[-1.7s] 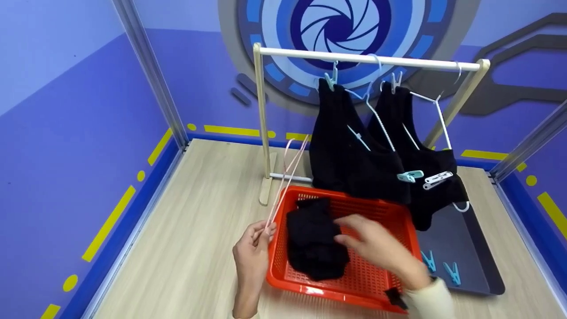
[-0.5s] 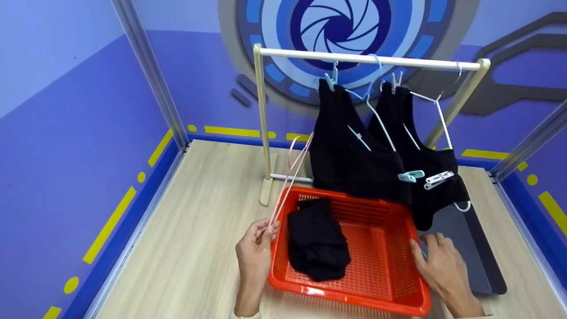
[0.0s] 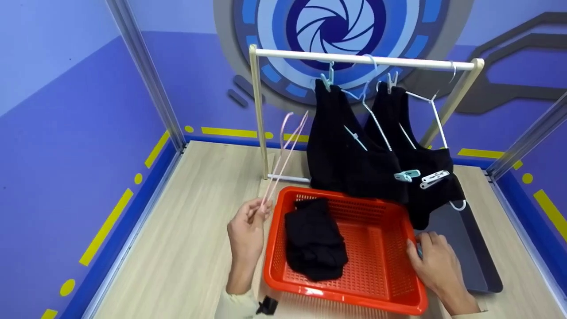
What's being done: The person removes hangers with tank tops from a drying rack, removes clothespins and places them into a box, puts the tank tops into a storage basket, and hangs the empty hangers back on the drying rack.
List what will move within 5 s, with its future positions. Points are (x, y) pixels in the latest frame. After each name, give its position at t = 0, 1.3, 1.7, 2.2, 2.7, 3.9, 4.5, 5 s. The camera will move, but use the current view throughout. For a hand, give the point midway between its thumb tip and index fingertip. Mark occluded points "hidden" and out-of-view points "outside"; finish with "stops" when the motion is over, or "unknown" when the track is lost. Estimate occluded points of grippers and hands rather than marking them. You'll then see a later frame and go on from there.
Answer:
pink wire hanger: (285, 155) (275, 103) (275, 104) (277, 107) (277, 110) (271, 117) stops
left hand: (269, 206) (263, 148) (263, 148) (263, 148) (259, 144) (374, 174) (397, 172) (397, 168)

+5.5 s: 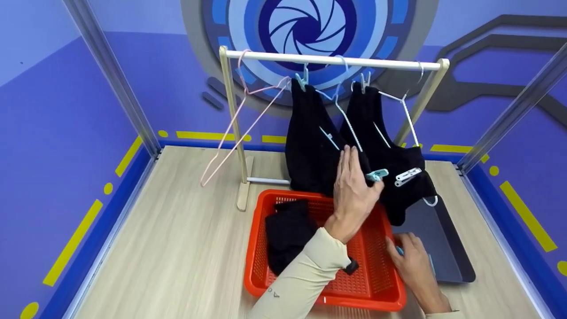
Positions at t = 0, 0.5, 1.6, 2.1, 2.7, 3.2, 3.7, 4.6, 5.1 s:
light blue hanger: (339, 125) (329, 127) (313, 126) (311, 125) (314, 123) (314, 119) (308, 115) (293, 112) (300, 129)
black tank top: (315, 152) (311, 149) (317, 165) (315, 167) (315, 169) (313, 164) (309, 162) (301, 159) (300, 172)
left hand: (369, 167) (341, 177) (300, 187) (296, 198) (290, 186) (272, 177) (265, 170) (248, 170) (240, 187)

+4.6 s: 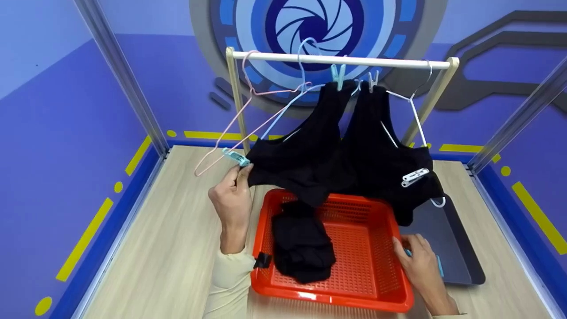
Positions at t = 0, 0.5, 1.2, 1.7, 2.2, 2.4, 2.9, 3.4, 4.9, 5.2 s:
light blue hanger: (299, 113) (306, 129) (313, 180) (317, 196) (335, 206) (339, 209) (335, 206) (334, 212) (336, 220) (335, 220)
black tank top: (307, 159) (305, 173) (304, 190) (308, 187) (320, 192) stops
mint green clothespin: (338, 76) (338, 76) (338, 76) (338, 76) (338, 76) (338, 76) (338, 76) (338, 76) (382, 219) (381, 219)
left hand: (254, 170) (246, 187) (241, 214) (242, 225) (258, 226) (263, 228) (262, 229) (260, 228) stops
right hand: (398, 242) (397, 243) (398, 243) (398, 243) (398, 243) (398, 243) (398, 244) (401, 242) (389, 223) (390, 224)

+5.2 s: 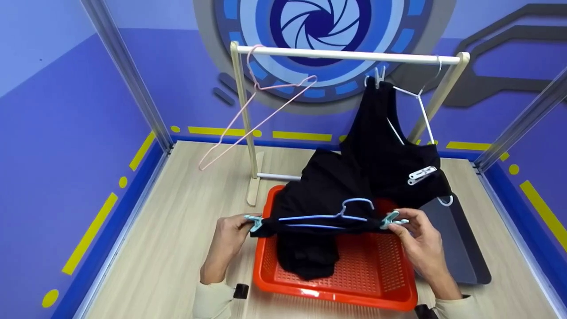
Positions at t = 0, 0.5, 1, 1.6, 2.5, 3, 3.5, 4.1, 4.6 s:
mint green clothespin: (392, 220) (393, 220) (398, 219) (414, 221) (434, 219) (427, 215) (420, 218) (416, 225) hidden
right hand: (395, 222) (397, 223) (403, 223) (418, 222) (436, 222) (429, 216) (423, 222) (420, 227) (417, 229)

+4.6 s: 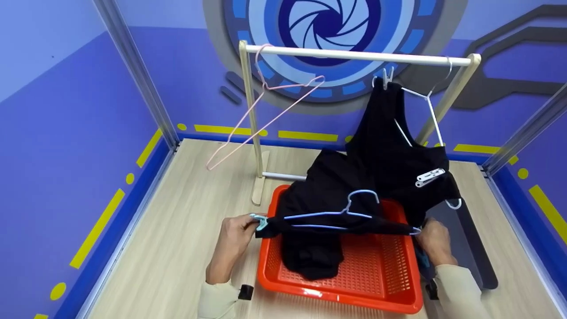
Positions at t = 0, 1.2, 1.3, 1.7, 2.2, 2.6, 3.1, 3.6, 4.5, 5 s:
right hand: (423, 232) (431, 230) (432, 230) (435, 220) (420, 227) (386, 231) (326, 226) (290, 224) (264, 228) (265, 230)

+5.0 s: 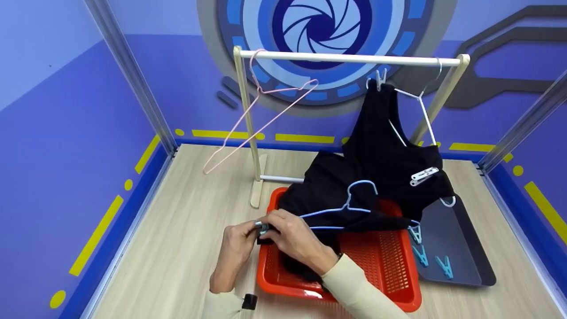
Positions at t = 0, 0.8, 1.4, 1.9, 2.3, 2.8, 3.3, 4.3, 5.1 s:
mint green clothespin: (261, 227) (275, 215) (310, 214) (338, 220) (367, 222) (406, 222) (431, 224) (439, 226) (436, 236)
right hand: (263, 232) (274, 220) (309, 219) (335, 223) (366, 228) (405, 228) (429, 229) (440, 232) (438, 239)

